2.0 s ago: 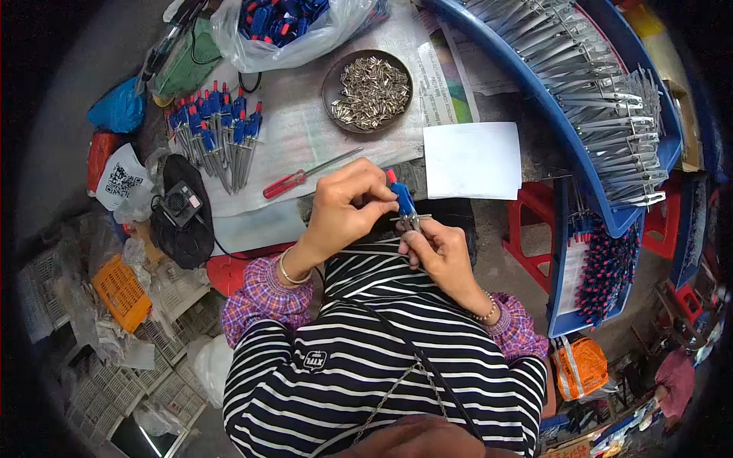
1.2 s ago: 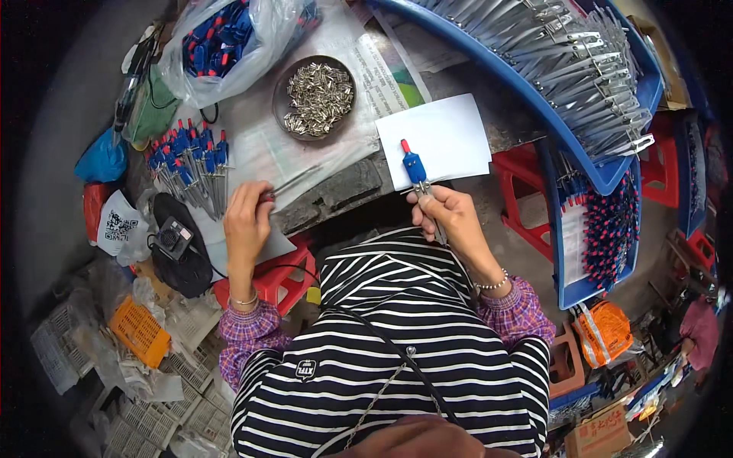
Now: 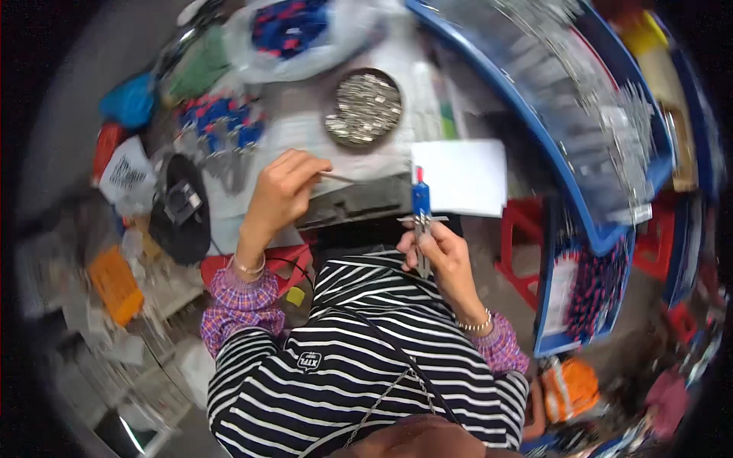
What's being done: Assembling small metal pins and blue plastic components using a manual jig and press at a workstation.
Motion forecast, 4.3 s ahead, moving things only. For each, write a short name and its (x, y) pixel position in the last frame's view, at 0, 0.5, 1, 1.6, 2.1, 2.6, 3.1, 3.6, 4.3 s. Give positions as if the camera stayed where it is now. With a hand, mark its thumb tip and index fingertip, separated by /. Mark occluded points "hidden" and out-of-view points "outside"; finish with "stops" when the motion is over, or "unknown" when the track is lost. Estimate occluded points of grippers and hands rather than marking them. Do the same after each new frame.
metal drawing compass with blue and red head: (421, 218) (377, 207) (232, 138) hidden hidden hidden hidden hidden hidden
metal compass legs with cross screw: hidden hidden hidden hidden (620, 215) (619, 221) (528, 241) (431, 219) (424, 212)
left hand: (317, 179)/(326, 165) (363, 210)/(366, 174) (229, 125)/(228, 101) (244, 118)/(246, 105) (301, 136)/(311, 124) (317, 152)/(331, 142) (391, 187)/(415, 171) (426, 211)/(431, 198) (423, 200)/(427, 191)
right hand: (420, 235)/(405, 226) (378, 225)/(370, 230) (366, 233)/(357, 222) (401, 232)/(397, 221) (644, 249)/(657, 237) (634, 227)/(633, 221) (555, 235)/(552, 224) (438, 222)/(441, 203) (417, 228)/(411, 211)

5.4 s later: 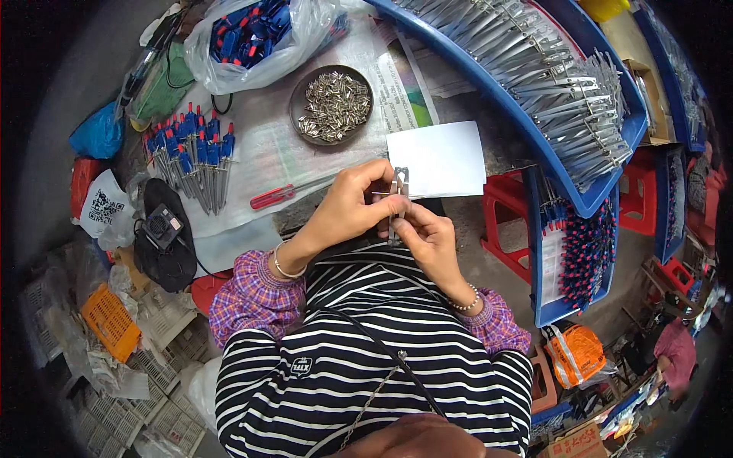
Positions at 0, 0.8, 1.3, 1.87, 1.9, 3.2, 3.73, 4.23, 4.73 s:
red-handled screwdriver: (292, 191) (292, 191) (293, 189) hidden hidden (309, 169) stops
metal compass legs with cross screw: (397, 206) (425, 212) (432, 199) (432, 203) (433, 199) (290, 83) (325, 93) (336, 88) (369, 104)
clear plastic bag of blue parts: (258, 38) (258, 38) (258, 38) (258, 38) (258, 38) (245, 22) (250, 31) (256, 45) (256, 45)
left hand: (402, 201)/(396, 198) (395, 201)/(399, 185) (279, 199)/(293, 181) (424, 208)/(422, 207) (433, 205)/(433, 202) (237, 72)/(238, 59) (226, 88)/(229, 74) (240, 46)/(229, 30) (236, 53)/(229, 29)
right hand: (397, 221)/(386, 204) (426, 220)/(418, 211) (441, 217)/(442, 212) (439, 220)/(440, 218) (439, 218)/(439, 217) (318, 94)/(307, 85) (352, 104)/(348, 99) (360, 96)/(356, 92) (376, 114)/(379, 113)

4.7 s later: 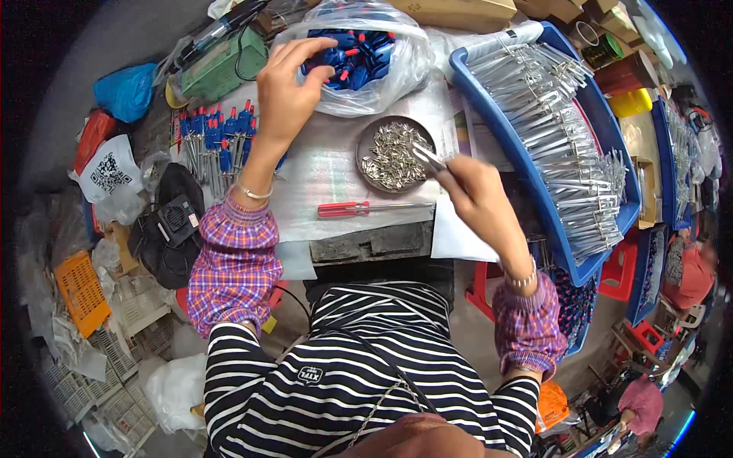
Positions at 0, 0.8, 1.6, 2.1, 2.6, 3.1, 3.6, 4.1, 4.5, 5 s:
metal compass legs with cross screw: (434, 164) (420, 266) (416, 268) (415, 271) (410, 276) stops
blue plastic compass head with red tip: (324, 60) (399, 236) (397, 242) (402, 252) (396, 259) (398, 260) (399, 262) (396, 263) stops
left hand: (325, 70)/(330, 42) (388, 243)/(411, 227) (384, 247)/(406, 233) (392, 260)/(409, 243) (387, 269)/(401, 251) (392, 272)/(402, 254) (391, 271)/(401, 254) (390, 273)/(400, 255) stops
right hand: (441, 176)/(441, 175) (419, 271)/(417, 279) (417, 272)/(412, 282) (414, 273)/(409, 281) (409, 280)/(404, 286) stops

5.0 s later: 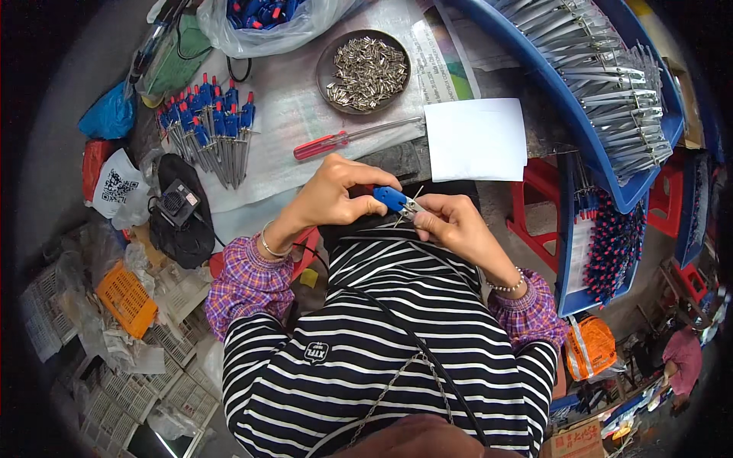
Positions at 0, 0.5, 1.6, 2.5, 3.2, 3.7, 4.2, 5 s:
metal compass legs with cross screw: (416, 212) (414, 212) (417, 211) (436, 197) (429, 195) (432, 192) (429, 192) (436, 189)
blue plastic compass head with red tip: (389, 198) (389, 198) (392, 197) (416, 172) (414, 171) (412, 165) (414, 168) (417, 159)
left hand: (382, 210)/(393, 188) (381, 210)/(393, 188) (384, 209)/(400, 185) (371, 74)/(373, 66) (395, 168)/(400, 159) (344, 88)/(346, 78) (397, 165)/(402, 156) (396, 167)/(398, 158)
right hand: (414, 217)/(410, 222) (412, 216)/(407, 222) (415, 217)/(414, 227) (435, 201)/(428, 203) (426, 200)/(419, 201) (428, 197)/(421, 198) (426, 197)/(420, 200) (432, 192)/(426, 196)

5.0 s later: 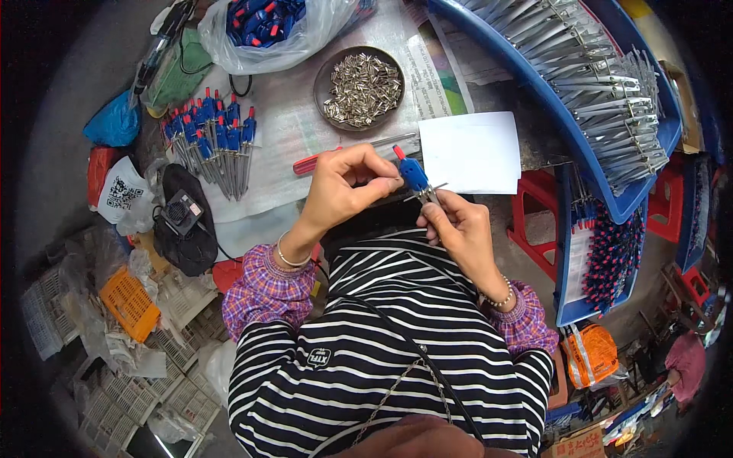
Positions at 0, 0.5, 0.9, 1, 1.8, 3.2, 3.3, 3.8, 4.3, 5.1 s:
left hand: (391, 182)/(393, 173) (392, 179)/(395, 171) (397, 187)/(398, 175) (397, 188)/(398, 177) (398, 190)/(398, 154) (348, 118)/(351, 111) (362, 140)/(361, 134) (391, 170)/(395, 166) (398, 190)/(398, 178) (399, 189)/(399, 162)

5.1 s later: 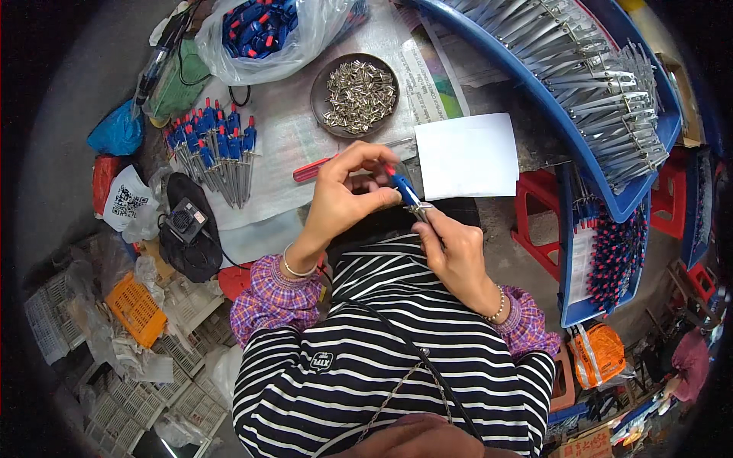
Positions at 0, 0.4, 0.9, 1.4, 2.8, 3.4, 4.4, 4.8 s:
clear plastic bag of blue parts: (269, 33) (269, 33) (269, 33) (269, 33) (269, 33) (269, 33) (281, 24) (277, 23)
left hand: (396, 194)/(396, 167) (400, 198)/(406, 169) (403, 201)/(409, 170) (405, 203)/(411, 165) (182, 107)/(181, 96) (214, 52)/(221, 37) (254, 107)/(258, 80) (245, 94)/(251, 74)
right hand: (421, 224)/(419, 213) (421, 226)/(415, 223) (426, 225)/(416, 221) (423, 224)/(416, 228) (411, 226)/(403, 219) (402, 166)/(370, 128) (381, 52)/(361, 30) (665, 157)/(667, 144)

